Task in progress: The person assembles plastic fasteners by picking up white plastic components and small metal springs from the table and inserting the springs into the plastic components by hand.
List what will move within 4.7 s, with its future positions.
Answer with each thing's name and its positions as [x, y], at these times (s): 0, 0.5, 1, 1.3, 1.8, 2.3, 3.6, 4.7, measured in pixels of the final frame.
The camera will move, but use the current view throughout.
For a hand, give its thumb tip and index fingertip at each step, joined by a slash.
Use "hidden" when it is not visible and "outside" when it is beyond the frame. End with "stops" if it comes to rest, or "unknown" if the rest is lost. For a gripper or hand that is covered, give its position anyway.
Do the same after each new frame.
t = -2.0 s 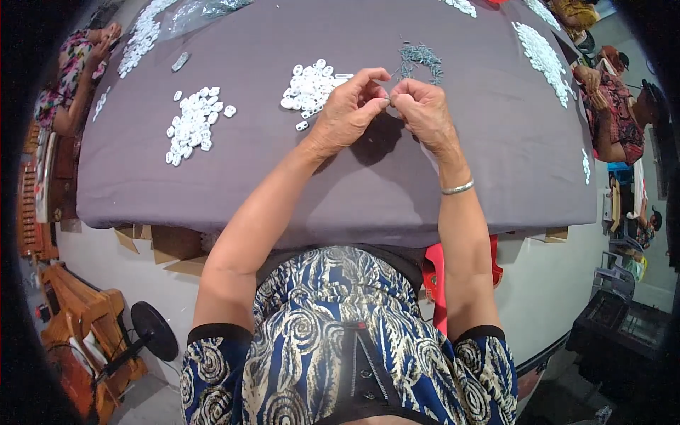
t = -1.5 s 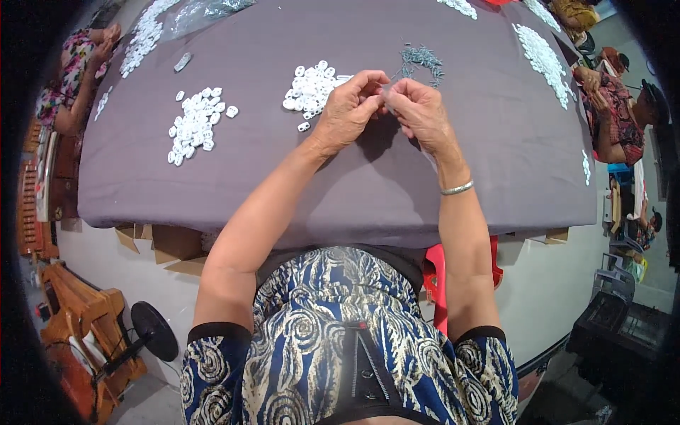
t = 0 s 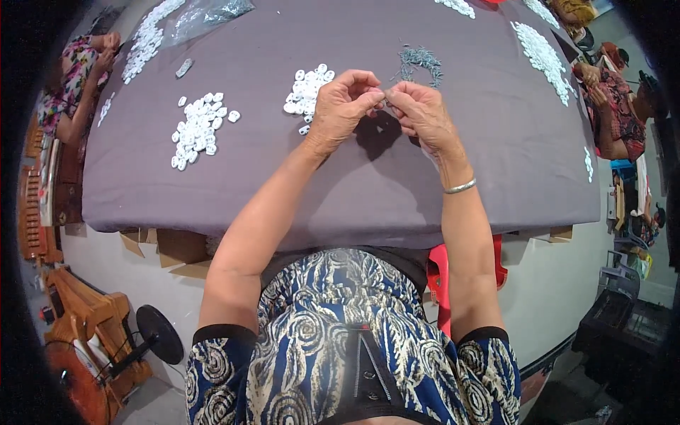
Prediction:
left hand: [380, 94]/[378, 84] [378, 91]/[378, 80] [378, 92]/[380, 81] [381, 91]/[381, 74] [371, 85]/[371, 68] [337, 67]/[343, 57] outside [320, 243]/[315, 256]
right hand: [389, 90]/[390, 100] [388, 90]/[389, 98] [389, 92]/[390, 98] [394, 87]/[393, 94] [396, 86]/[395, 93] [411, 93]/[408, 95] [414, 112]/[415, 111] [346, 106]/[347, 101]

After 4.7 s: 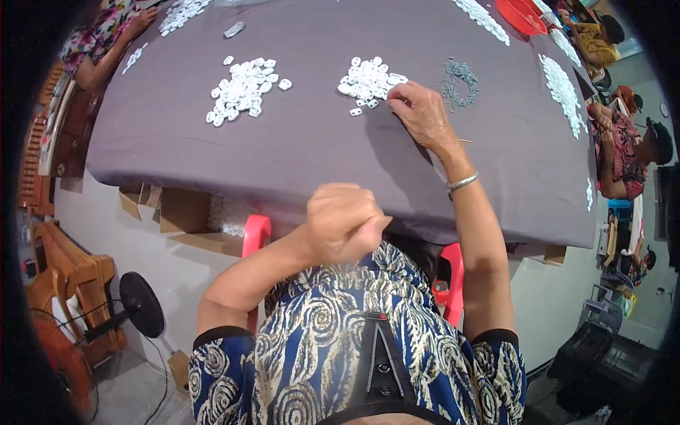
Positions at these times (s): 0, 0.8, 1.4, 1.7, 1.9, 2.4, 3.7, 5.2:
small white plastic fastener insert: [373, 104] [383, 116] [386, 131] [381, 130] [378, 131] [387, 132] [388, 130] [369, 125]
small metal spring: hidden hidden hidden hidden hidden hidden [389, 123] [370, 119]
left hand: [370, 214]/[362, 226] [369, 142]/[364, 123] [379, 133]/[383, 111] [376, 132]/[378, 113] [376, 134]/[376, 118] [386, 134]/[386, 117] [385, 131]/[379, 110] [367, 126]/[358, 116]
right hand: [393, 100]/[394, 96] [386, 116]/[390, 119] [393, 126]/[393, 125] [390, 129]/[390, 128] [386, 133]/[386, 133] [448, 117]/[455, 118] [394, 115]/[391, 120] [426, 104]/[425, 104]

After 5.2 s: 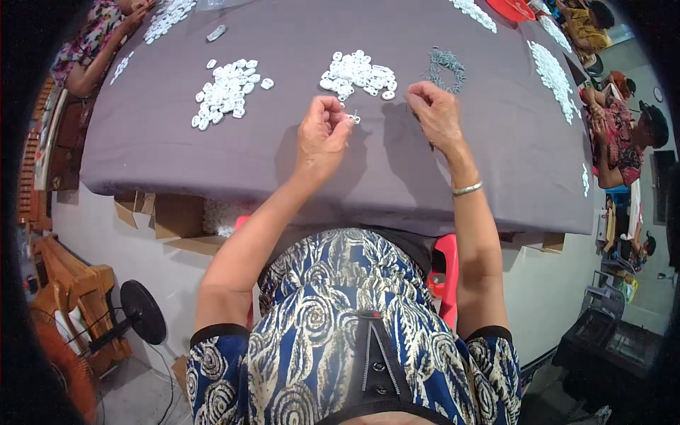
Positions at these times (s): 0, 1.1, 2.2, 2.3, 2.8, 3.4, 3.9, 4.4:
small white plastic fastener insert: [354, 119] [358, 116] [363, 122] [362, 122] [361, 121] [363, 121] [366, 125] [367, 125]
oval white plastic fastener shell: [388, 95] [377, 101] [368, 102] [369, 102] [376, 112] [385, 124] [369, 108] [367, 111]
small metal spring: [355, 113] [360, 110] [363, 115] [364, 116] [363, 114] [364, 114] stops
right hand: [412, 94]/[411, 94] [379, 103]/[373, 96] [375, 96]/[373, 99] [376, 96]/[374, 99] [394, 117]/[394, 114] [387, 124]/[388, 118] [375, 105]/[369, 104] [373, 107]/[369, 108]

